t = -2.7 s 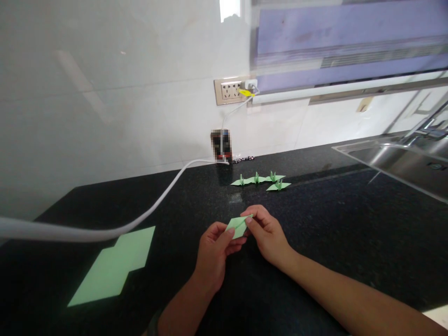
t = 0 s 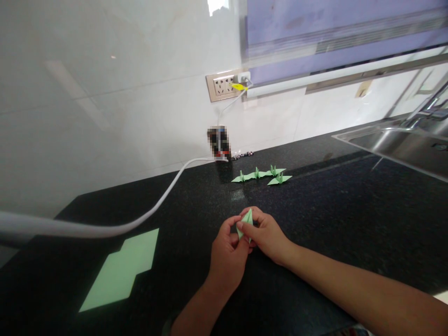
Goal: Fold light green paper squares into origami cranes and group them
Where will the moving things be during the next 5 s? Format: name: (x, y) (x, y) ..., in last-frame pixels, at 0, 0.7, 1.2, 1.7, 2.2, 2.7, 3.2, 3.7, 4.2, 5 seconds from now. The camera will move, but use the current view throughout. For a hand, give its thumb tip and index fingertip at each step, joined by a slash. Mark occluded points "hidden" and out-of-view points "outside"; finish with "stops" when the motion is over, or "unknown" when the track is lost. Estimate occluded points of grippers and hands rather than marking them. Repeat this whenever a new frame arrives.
partly folded light green origami paper: (246, 225) (246, 227) (244, 230) (239, 231) (236, 238) (235, 239) (236, 240) (238, 244) stops
left hand: (252, 233)/(243, 219) (252, 234)/(245, 221) (250, 232)/(242, 220) (234, 222)/(241, 223) (234, 223)/(240, 224) (236, 226)/(237, 228) (238, 227)/(238, 223) (242, 231)/(243, 233) stops
right hand: (241, 224)/(239, 224) (240, 225)/(240, 225) (243, 219)/(241, 227) (243, 220)/(242, 225) (239, 226)/(241, 231) (239, 229)/(241, 235) (239, 229)/(242, 235) (241, 225)/(240, 224) (242, 224)/(243, 226) (238, 227)/(240, 230)

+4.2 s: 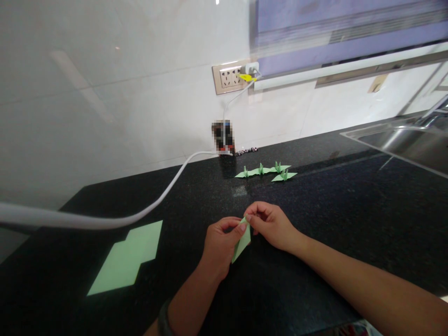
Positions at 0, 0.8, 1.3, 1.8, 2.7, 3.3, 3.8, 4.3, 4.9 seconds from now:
partly folded light green origami paper: (242, 238) (243, 238) (242, 236) (242, 225) (252, 207) (241, 219) stops
left hand: (247, 226)/(247, 226) (246, 223)/(249, 227) (245, 223)/(248, 227) (246, 225)/(237, 208) (235, 216)/(242, 225) (242, 220)/(241, 216) (246, 222)/(248, 222) (244, 221)/(247, 219) (243, 221)/(244, 220)
right hand: (246, 217)/(247, 220) (243, 220)/(244, 224) (247, 210)/(247, 225) (245, 214)/(248, 208) (253, 203)/(260, 209) (246, 217)/(247, 206) (246, 216)/(247, 216) (246, 215)/(248, 218) (246, 218)/(250, 221)

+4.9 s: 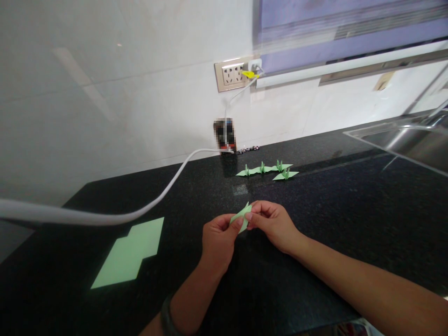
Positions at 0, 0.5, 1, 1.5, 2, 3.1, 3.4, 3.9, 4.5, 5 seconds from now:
partly folded light green origami paper: (242, 218) (239, 218) (242, 219) (240, 223) (240, 224) (241, 222) (243, 222) (241, 219) (242, 219) (235, 212)
left hand: (243, 220)/(244, 218) (240, 218)/(241, 217) (244, 221)/(245, 221) (244, 220)/(244, 217) (244, 220)/(244, 219) (254, 226)/(253, 228) (242, 216)/(250, 224) (244, 217)/(248, 221) (244, 219)/(247, 232) (235, 212)/(241, 214)
right hand: (246, 216)/(251, 219) (247, 214)/(246, 209) (248, 212)/(246, 212) (247, 215)/(246, 215) (246, 216)/(244, 218) (249, 210)/(250, 215) (250, 209)/(250, 214) (251, 206)/(252, 212) (253, 204)/(255, 223) (249, 208)/(253, 217)

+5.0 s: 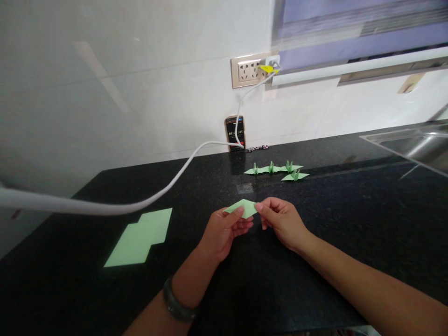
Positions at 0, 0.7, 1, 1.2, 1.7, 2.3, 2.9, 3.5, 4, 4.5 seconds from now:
partly folded light green origami paper: (243, 208) (240, 210) (240, 210) (240, 209) (243, 208) (244, 205) (244, 205) (247, 211) (246, 209) (252, 218)
left hand: (243, 208)/(249, 210) (242, 208)/(247, 215) (244, 208)/(249, 214) (245, 209)/(249, 214) (247, 210)/(253, 217) (250, 214)/(253, 214) (246, 212)/(248, 214) (244, 209)/(248, 212) (243, 208)/(246, 212) (248, 216)/(249, 218)
right hand: (258, 205)/(261, 214) (249, 224)/(245, 220) (253, 219)/(247, 221) (253, 219)/(246, 220) (253, 215)/(250, 218) (254, 213)/(251, 219) (253, 216)/(248, 221) (255, 209)/(251, 215) (251, 213)/(250, 216) (250, 214)/(250, 207)

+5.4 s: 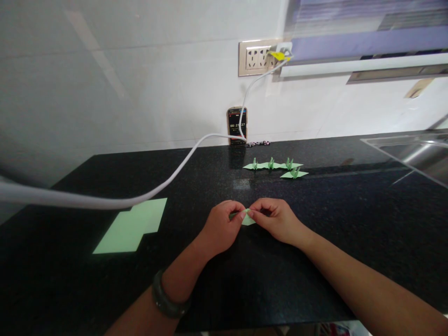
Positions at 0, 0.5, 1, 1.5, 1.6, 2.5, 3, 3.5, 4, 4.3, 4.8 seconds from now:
left hand: (244, 213)/(248, 216) (244, 211)/(246, 216) (246, 210)/(245, 213) (250, 217)/(248, 219) (250, 218)/(248, 218) (246, 213)/(246, 213) (246, 214)/(246, 214) (247, 212)/(247, 213) (244, 209)/(248, 208) (245, 211)/(246, 213) (241, 207)/(240, 210)
right hand: (251, 213)/(249, 217) (251, 213)/(249, 218) (255, 209)/(252, 215) (253, 211)/(255, 216) (253, 211)/(255, 217) (253, 213)/(246, 208) (254, 212)/(247, 213) (254, 213)/(248, 215) (255, 211)/(249, 213) (254, 213)/(248, 213) (258, 207)/(253, 209)

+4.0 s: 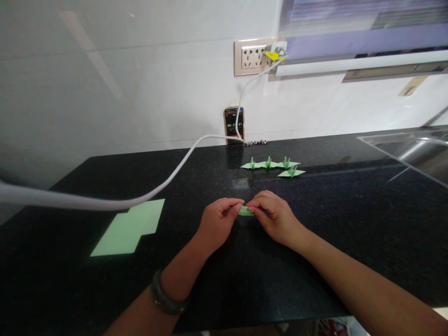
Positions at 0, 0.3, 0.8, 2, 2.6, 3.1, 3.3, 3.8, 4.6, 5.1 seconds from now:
left hand: (242, 208)/(246, 207) (242, 210)/(243, 212) (238, 206)/(237, 209) (244, 208)/(242, 203) (246, 211)/(248, 210) (249, 216)/(250, 218) (249, 215)/(251, 216) (248, 214)/(250, 214) (248, 214)/(250, 214) (249, 216)/(251, 218)
right hand: (252, 210)/(246, 212) (251, 212)/(246, 212) (255, 205)/(250, 207) (254, 204)/(249, 203) (253, 209)/(246, 205) (253, 212)/(250, 212) (254, 212)/(249, 212) (253, 210)/(248, 213) (252, 211)/(248, 211) (255, 213)/(248, 215)

